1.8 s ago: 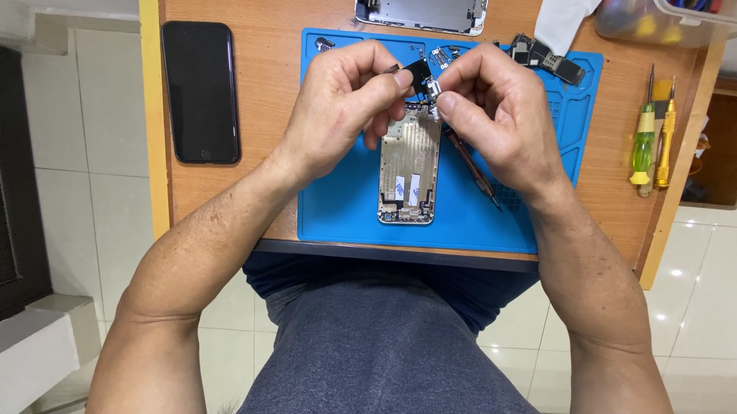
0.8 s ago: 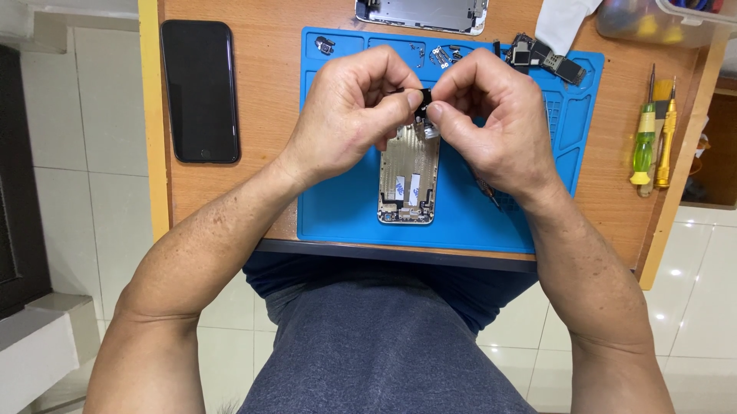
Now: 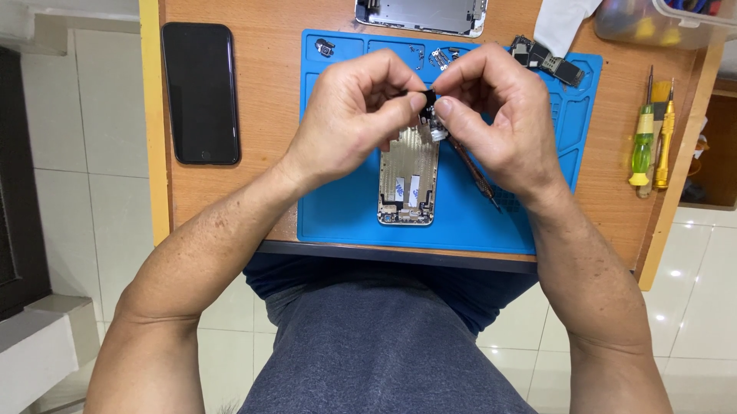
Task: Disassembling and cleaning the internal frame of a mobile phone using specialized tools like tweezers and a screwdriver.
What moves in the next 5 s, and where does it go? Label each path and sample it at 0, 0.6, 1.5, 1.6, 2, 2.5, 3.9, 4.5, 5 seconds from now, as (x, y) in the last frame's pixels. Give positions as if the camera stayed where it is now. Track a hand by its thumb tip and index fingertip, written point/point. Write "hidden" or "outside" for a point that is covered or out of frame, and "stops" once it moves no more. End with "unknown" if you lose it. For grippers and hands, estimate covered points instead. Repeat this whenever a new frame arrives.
black charging port flex cable assembly: (431, 108) (426, 85) (437, 85) (437, 85) (439, 84) (445, 63) (428, 76) (431, 83) (431, 89)
left hand: (425, 98)/(416, 103) (414, 76)/(406, 80) (416, 84)/(415, 67) (417, 83)/(414, 65) (415, 84)/(413, 63) (397, 59)/(415, 49) (400, 75)/(393, 95) (406, 82)/(399, 102) (424, 93)/(416, 97)
right hand: (439, 101)/(441, 90) (451, 92)/(448, 66) (469, 74)/(470, 63) (468, 72)/(470, 60) (472, 77)/(473, 60) (457, 76)/(474, 75) (463, 85)/(466, 49) (449, 91)/(458, 63) (442, 98)/(453, 75)

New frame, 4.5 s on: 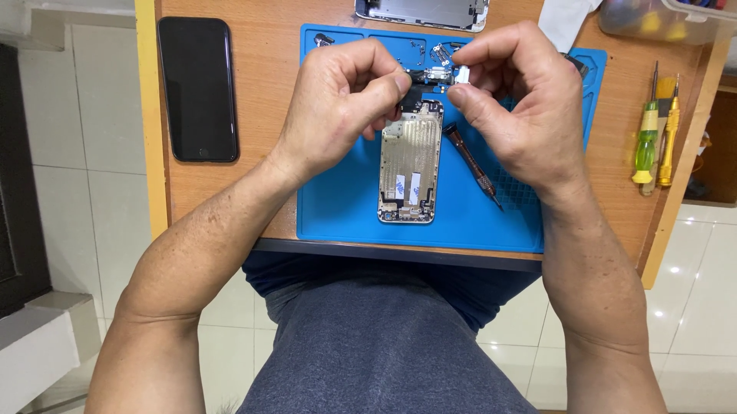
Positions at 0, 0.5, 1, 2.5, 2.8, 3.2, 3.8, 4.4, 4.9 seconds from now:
black charging port flex cable assembly: (433, 79) (432, 85) (435, 88) (435, 82) (431, 82) (427, 86) (428, 91) (430, 86) (511, 34)
left hand: (407, 78)/(400, 98) (426, 90)/(417, 94) (429, 93)/(422, 98) (429, 89)/(421, 96) (424, 88)/(412, 97) (427, 91)/(417, 93) (426, 94)/(415, 101) (423, 92)/(414, 93) (417, 73)/(424, 52)
right hand: (451, 88)/(460, 59) (443, 94)/(455, 71) (450, 96)/(447, 82) (445, 92)/(452, 87) (445, 93)/(448, 68) (440, 92)/(444, 85) (436, 98)/(440, 85) (439, 95)/(447, 82) (542, 37)/(550, 37)

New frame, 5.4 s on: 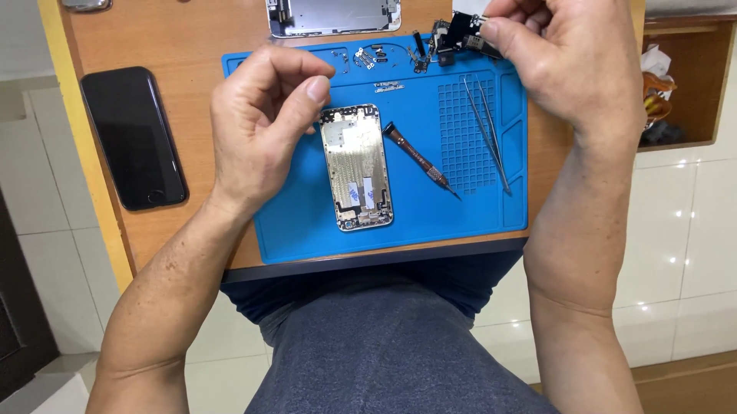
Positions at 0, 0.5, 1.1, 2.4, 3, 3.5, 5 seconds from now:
black charging port flex cable assembly: (463, 29) (451, 40) (452, 41) (435, 54) stops
green and yellow screwdriver: (582, 104) (582, 104) (582, 104) (582, 104) (611, 127) (430, 57) (405, 57)
left hand: (321, 81)/(327, 75) (324, 84)/(331, 79) (326, 85)/(332, 80) (321, 80)/(323, 87) (288, 59)/(295, 56) (277, 85)/(303, 87) (302, 75)/(306, 96)
right hand: (490, 21)/(491, 17) (475, 29)/(478, 33) (474, 32)/(480, 34) (611, 99)/(617, 108) (625, 138)/(646, 139) (424, 28)/(445, 32) (393, 60)/(406, 41)

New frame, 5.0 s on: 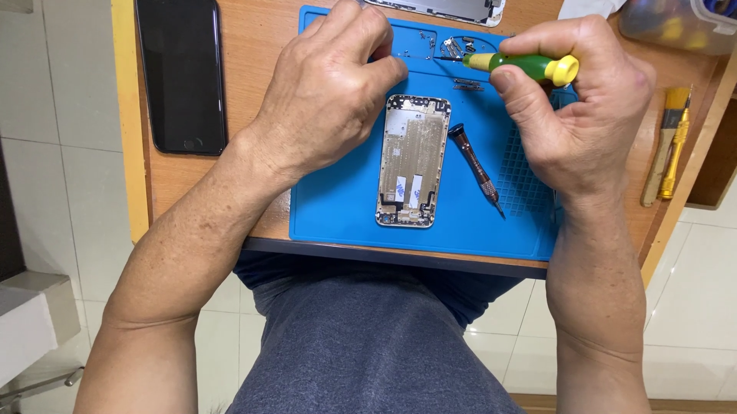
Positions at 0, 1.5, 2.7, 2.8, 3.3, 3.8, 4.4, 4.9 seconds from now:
green and yellow screwdriver: (516, 66) (511, 67) (563, 58) (576, 54) (560, 54) (543, 57) (546, 57) (552, 53)
left hand: (386, 53)/(382, 76) (400, 48)/(400, 58) (399, 59)/(423, 47) (402, 59)/(421, 51) (400, 51)/(407, 56) (402, 50)/(404, 58) (403, 49)/(408, 47) (434, 89)/(443, 49)
right hand: (496, 64)/(514, 47) (491, 70)/(505, 48) (539, 54)/(555, 33) (556, 49)/(573, 26) (538, 43)/(553, 34) (521, 50)/(537, 39) (522, 49)/(536, 35) (523, 44)/(537, 33)

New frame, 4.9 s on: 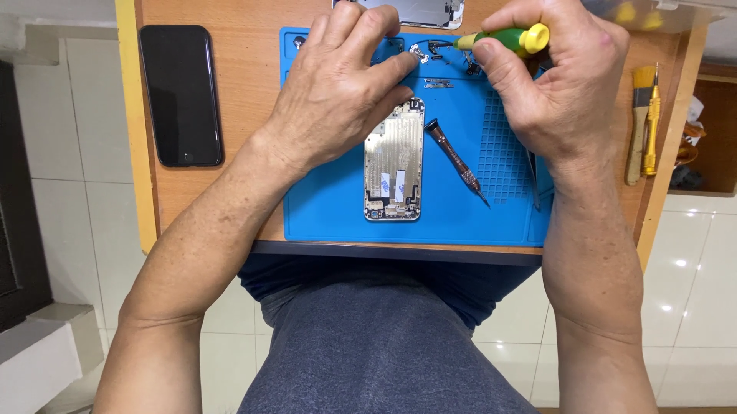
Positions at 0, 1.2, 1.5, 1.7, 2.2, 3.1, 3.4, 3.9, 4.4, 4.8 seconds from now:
green and yellow screwdriver: (499, 40) (599, 74) (631, 157) (608, 163) (605, 156) (600, 150) stops
metal tweezers: (533, 175) (533, 175) (533, 175) (533, 175) (533, 175) (550, 105) (491, 7) (473, 23) (467, 27) (465, 27)
left hand: (409, 89)/(409, 51) (424, 77)/(406, 58) (461, 137)/(449, 150) (506, 323)/(498, 328) outside (478, 301)/(473, 289) (469, 322)/(460, 314) (470, 332)/(462, 323) (468, 333)/(462, 325) (478, 365)/(480, 355)
right hand: (479, 38)/(491, 28) (592, 63)/(606, 53) (623, 158)/(643, 148) (603, 171)/(621, 160) (601, 168)/(624, 159) (523, 115)/(538, 117) (472, 45)/(485, 49) (467, 55)/(476, 60) stops

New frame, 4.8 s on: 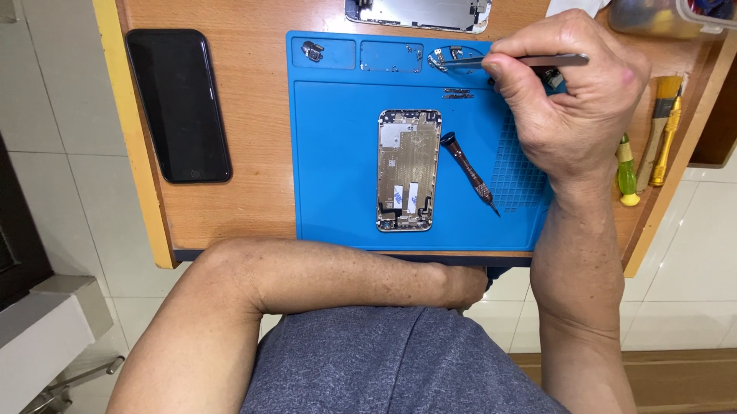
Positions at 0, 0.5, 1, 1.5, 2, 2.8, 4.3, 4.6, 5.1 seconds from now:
metal tweezers: (517, 61) (531, 63) (530, 63) (532, 63) (533, 68) (539, 65) (535, 63) (552, 63) (578, 62)
left hand: (471, 328)/(472, 319) (463, 305)/(457, 291) (463, 302)/(458, 291) (467, 293)/(460, 289) (477, 317)/(472, 311) (470, 297)/(462, 290) (481, 293)/(468, 292) (463, 287)/(454, 279) (465, 283)/(454, 270)
right hand: (493, 45)/(503, 50) (502, 44)/(512, 51) (503, 45)/(513, 51) (506, 42)/(514, 51) (507, 45)/(518, 55) (515, 42)/(522, 54) (511, 41)/(521, 51) (532, 36)/(540, 51) (514, 48)/(538, 56)

